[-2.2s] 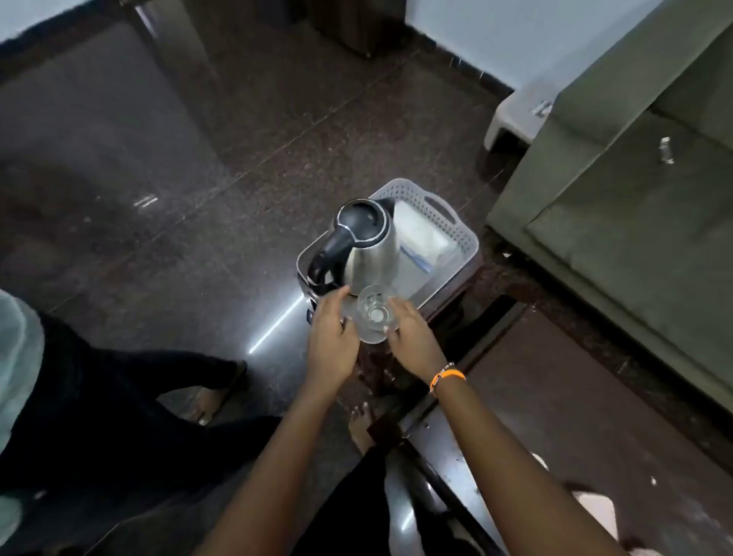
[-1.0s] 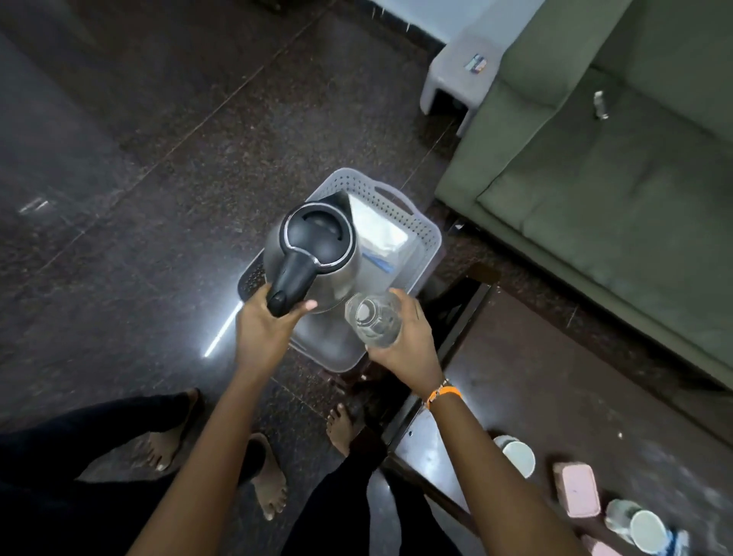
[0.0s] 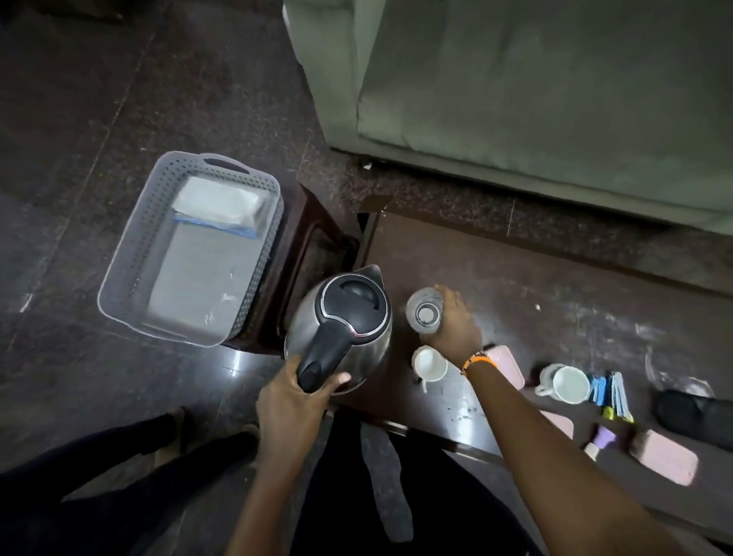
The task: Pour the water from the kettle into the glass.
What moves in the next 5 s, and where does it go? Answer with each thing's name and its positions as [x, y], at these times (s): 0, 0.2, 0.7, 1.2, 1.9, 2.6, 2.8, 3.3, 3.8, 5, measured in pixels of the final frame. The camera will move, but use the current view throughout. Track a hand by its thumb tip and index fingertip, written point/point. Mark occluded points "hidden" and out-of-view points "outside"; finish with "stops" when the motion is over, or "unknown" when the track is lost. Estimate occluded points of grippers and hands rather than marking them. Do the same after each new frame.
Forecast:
steel kettle with black lid and handle: [340, 329] [360, 334] [376, 341] [403, 348] [420, 344] [421, 339] [422, 337] [425, 334] [427, 337] [425, 344]
left hand: [347, 371]/[319, 361] [365, 377]/[338, 381] [379, 381]/[349, 386] [407, 378]/[374, 384] [422, 359]/[386, 371] [422, 350]/[390, 362] [424, 349]/[390, 361] [428, 347]/[387, 360] [430, 348]/[388, 362] [432, 351]/[393, 367]
right hand: [421, 334]/[436, 288] [420, 329]/[436, 286] [425, 328]/[439, 285] [451, 336]/[452, 300] [450, 336]/[453, 300] [445, 328]/[448, 290] [444, 325]/[447, 291] [442, 322]/[447, 291] stops

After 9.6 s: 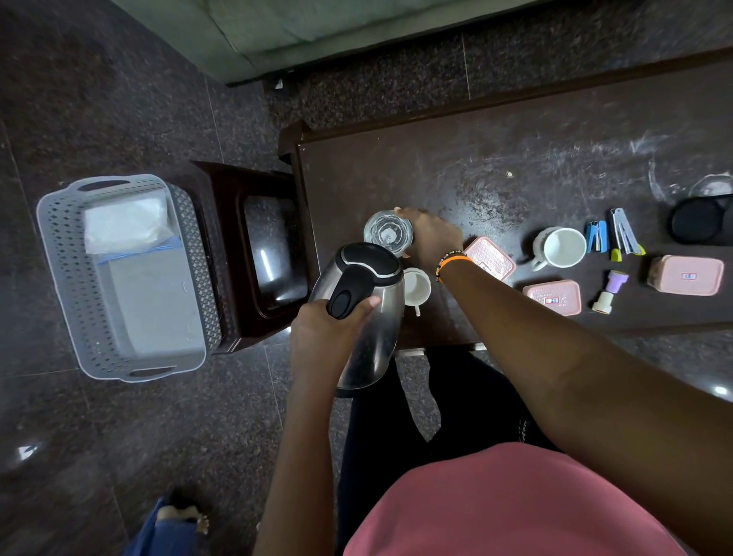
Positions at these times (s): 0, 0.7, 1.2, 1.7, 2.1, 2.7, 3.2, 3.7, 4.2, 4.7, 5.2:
left hand: [378, 295]/[347, 330] [378, 296]/[345, 331] [377, 296]/[345, 330] [380, 294]/[348, 328] [378, 293]/[349, 328] [381, 296]/[355, 324] [383, 297]/[358, 323] [382, 296]/[357, 323] [385, 295]/[360, 319] [388, 291]/[359, 313] [389, 291]/[361, 313]

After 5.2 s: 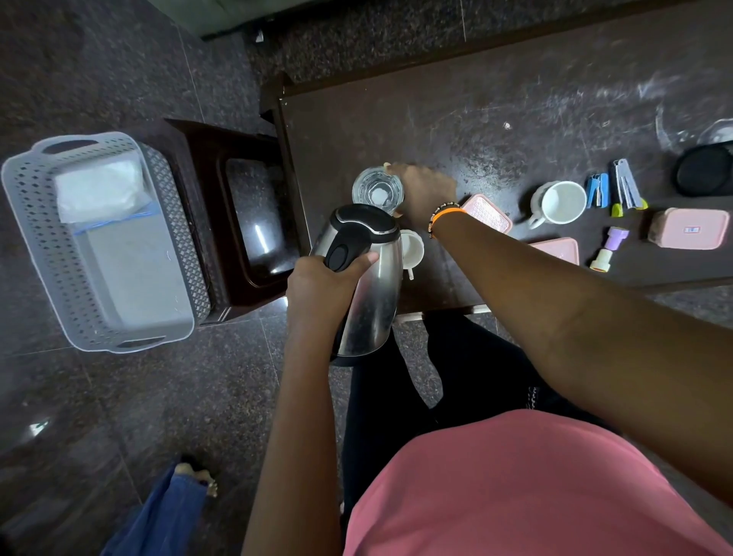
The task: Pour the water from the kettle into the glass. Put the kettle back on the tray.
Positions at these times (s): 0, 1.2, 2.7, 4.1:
steel kettle with black lid and handle: [359, 277] [296, 276] [83, 265] [85, 284]
clear drinking glass: [378, 190] [357, 206] [284, 243] [435, 171]
left hand: [377, 248]/[349, 273] [279, 361]/[271, 353] [39, 348]/[36, 344] [409, 225]/[412, 210]
right hand: [391, 193]/[387, 169] [363, 245]/[360, 201] [177, 263]/[185, 244] [445, 200]/[430, 143]

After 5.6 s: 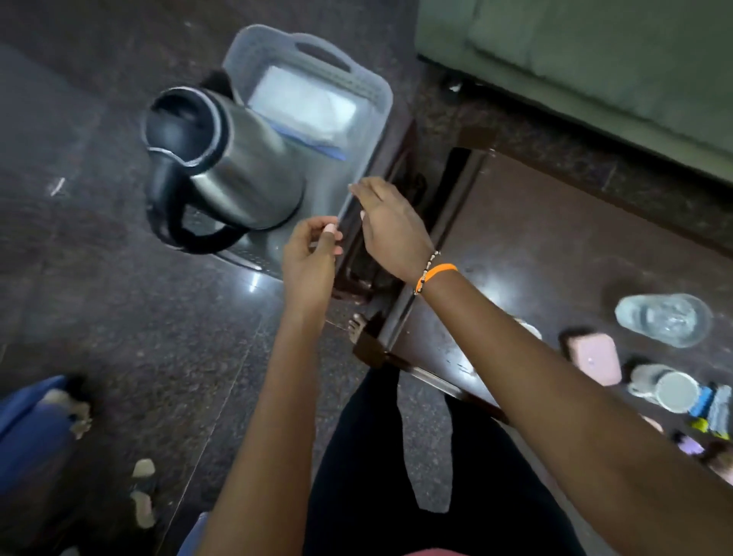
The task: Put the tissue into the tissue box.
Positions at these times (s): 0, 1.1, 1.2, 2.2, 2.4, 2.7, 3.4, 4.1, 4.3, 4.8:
clear zip bag with blue seal: [304, 110] [386, 184] [430, 222] [666, 353] [684, 359] [657, 413] [642, 408] [641, 380] [646, 374] [590, 408]
folded white tissue: hidden hidden hidden hidden hidden hidden hidden [646, 371] [698, 388] outside
left hand: [328, 228]/[339, 222] [389, 177]/[385, 200] [446, 225]/[441, 242] [661, 400]/[690, 408] [714, 429]/outside [714, 436]/outside [686, 413]/[718, 394] [654, 411]/[672, 393] [645, 401]/[667, 396] [655, 413]/[723, 406]
right hand: [371, 214]/[352, 185] [440, 230]/[417, 216] [489, 277]/[466, 264] outside outside [710, 426]/[671, 398] [662, 401]/[646, 374] [692, 403]/[664, 397] outside/[714, 394] outside

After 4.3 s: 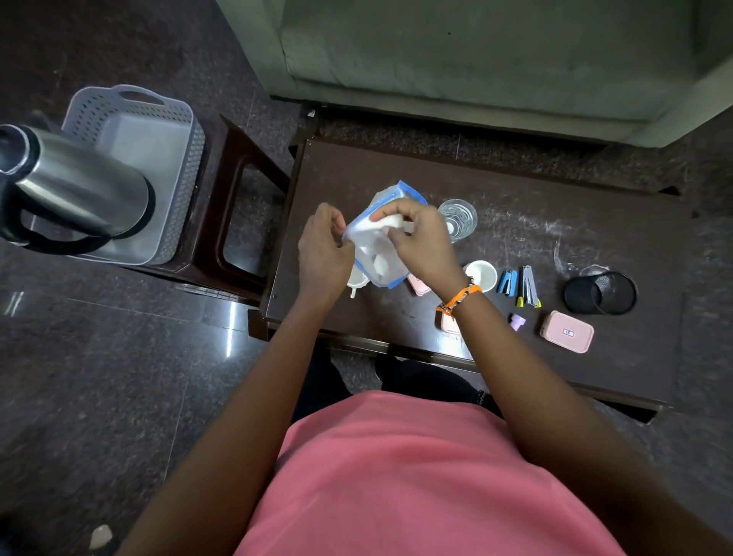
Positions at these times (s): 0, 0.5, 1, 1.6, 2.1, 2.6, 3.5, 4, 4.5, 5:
clear zip bag with blue seal: [381, 241] [352, 276] [370, 285] [490, 291] [520, 294] [530, 292] [432, 282] [408, 274] [371, 208] [385, 213]
folded white tissue: [380, 226] [409, 241] [421, 240] [574, 279] [618, 293] [611, 295] stops
left hand: [343, 242]/[343, 230] [344, 245]/[378, 225] [397, 220]/[391, 231] [467, 276]/[495, 254] [496, 278]/[524, 265] [501, 281]/[544, 280] [394, 258]/[387, 235] [364, 256]/[368, 259] [344, 222]/[344, 215] [426, 251]/[434, 248]
right hand: [398, 231]/[375, 221] [406, 227]/[400, 206] [452, 209]/[438, 200] [590, 294]/[591, 275] [641, 300]/[634, 284] [554, 307]/[562, 271] [457, 306]/[467, 268] [434, 248]/[447, 253] [408, 225]/[401, 214] [475, 259]/[461, 249]

